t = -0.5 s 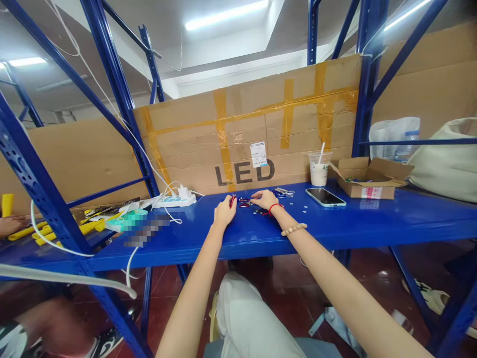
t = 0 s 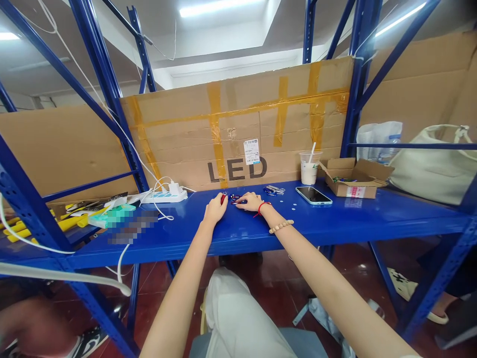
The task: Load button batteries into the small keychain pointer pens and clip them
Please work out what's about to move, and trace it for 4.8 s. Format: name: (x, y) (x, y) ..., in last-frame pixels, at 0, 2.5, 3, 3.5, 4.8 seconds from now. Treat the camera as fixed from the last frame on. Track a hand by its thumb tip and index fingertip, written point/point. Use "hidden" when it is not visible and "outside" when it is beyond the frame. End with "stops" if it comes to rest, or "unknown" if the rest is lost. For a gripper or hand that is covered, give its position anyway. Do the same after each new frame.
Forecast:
red keychain pointer pen: (222, 199) (229, 195) (228, 195) (231, 196) (229, 201)
right hand: (235, 205)/(235, 203) (231, 192)/(230, 196) (231, 194)/(229, 197) (229, 199)/(228, 191) (231, 198)/(234, 203)

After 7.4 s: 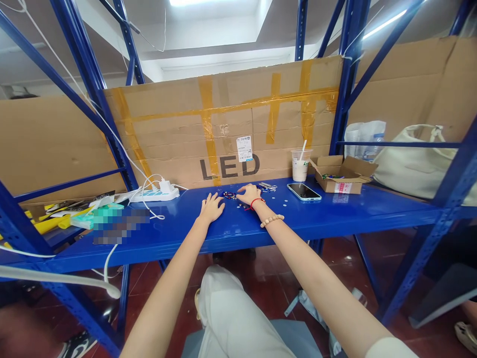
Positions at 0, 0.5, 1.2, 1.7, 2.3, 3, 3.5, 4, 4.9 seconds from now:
blue keychain pointer pen: hidden hidden (222, 189) (222, 193) (228, 195) stops
left hand: (224, 202)/(225, 198) (229, 197)/(226, 195) (215, 196)/(221, 185) (223, 193)/(224, 191) (232, 198)/(230, 197) (232, 198)/(229, 196) (232, 197)/(228, 195) (232, 197)/(229, 201) (234, 197)/(229, 204)
right hand: (237, 195)/(239, 193) (231, 200)/(232, 200) (239, 198)/(231, 199) (237, 196)/(233, 195) (235, 200)/(234, 199) (235, 202)/(234, 198) (234, 202)/(235, 200) stops

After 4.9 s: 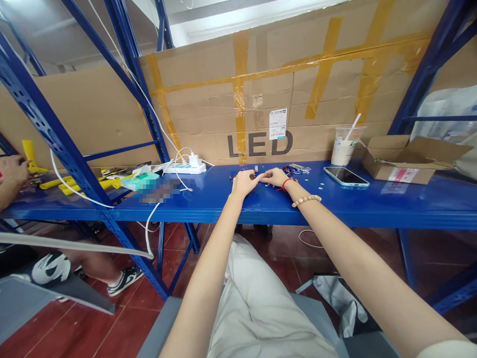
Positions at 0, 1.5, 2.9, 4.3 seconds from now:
right hand: (260, 180)/(261, 180) (260, 176)/(261, 174) (261, 179)/(262, 179) (256, 169)/(256, 169)

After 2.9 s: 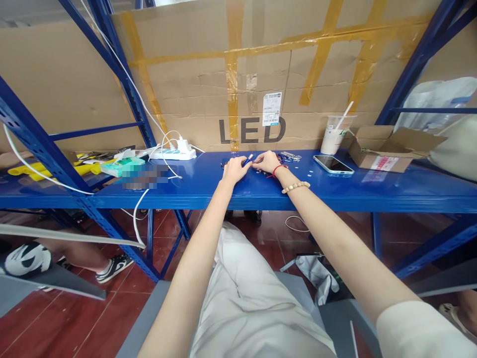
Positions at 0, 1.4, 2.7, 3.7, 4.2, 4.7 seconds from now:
left hand: (252, 161)/(249, 163) (247, 162)/(246, 160) (241, 160)/(240, 158) (245, 163)/(243, 162) stops
right hand: (252, 166)/(253, 166) (247, 155)/(247, 156) (249, 161)/(253, 162) (250, 168)/(249, 166) stops

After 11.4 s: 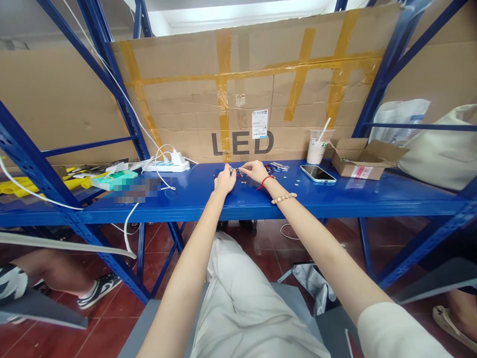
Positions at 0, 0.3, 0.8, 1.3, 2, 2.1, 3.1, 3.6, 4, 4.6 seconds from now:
right hand: (238, 169)/(239, 172) (233, 168)/(233, 170) (233, 171)/(233, 173) (232, 170)/(233, 174) (235, 176)/(240, 180) (235, 174)/(239, 179) (241, 180)/(242, 177) stops

